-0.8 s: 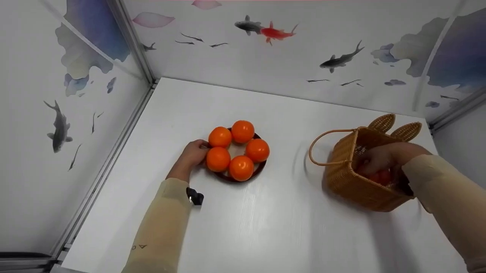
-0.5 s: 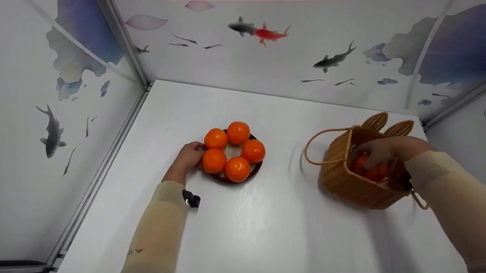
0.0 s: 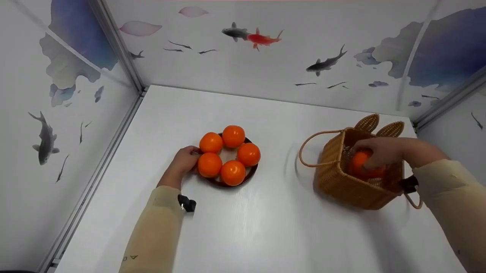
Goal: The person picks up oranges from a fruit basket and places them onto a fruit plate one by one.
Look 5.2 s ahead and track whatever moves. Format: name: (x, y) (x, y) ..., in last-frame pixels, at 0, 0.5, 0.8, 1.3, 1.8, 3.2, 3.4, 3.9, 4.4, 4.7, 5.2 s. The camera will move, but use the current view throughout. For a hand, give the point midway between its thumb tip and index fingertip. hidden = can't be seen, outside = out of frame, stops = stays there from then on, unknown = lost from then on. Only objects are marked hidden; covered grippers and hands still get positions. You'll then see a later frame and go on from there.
round orange: (365, 163) (364, 163) (364, 164) (364, 163) (357, 161) (253, 153) (246, 151) (235, 149) (230, 148) (229, 148) hidden
right hand: (360, 163) (358, 164) (360, 165) (362, 161) (357, 160) (255, 153) (246, 152) (234, 151) (230, 149) (229, 148) unknown

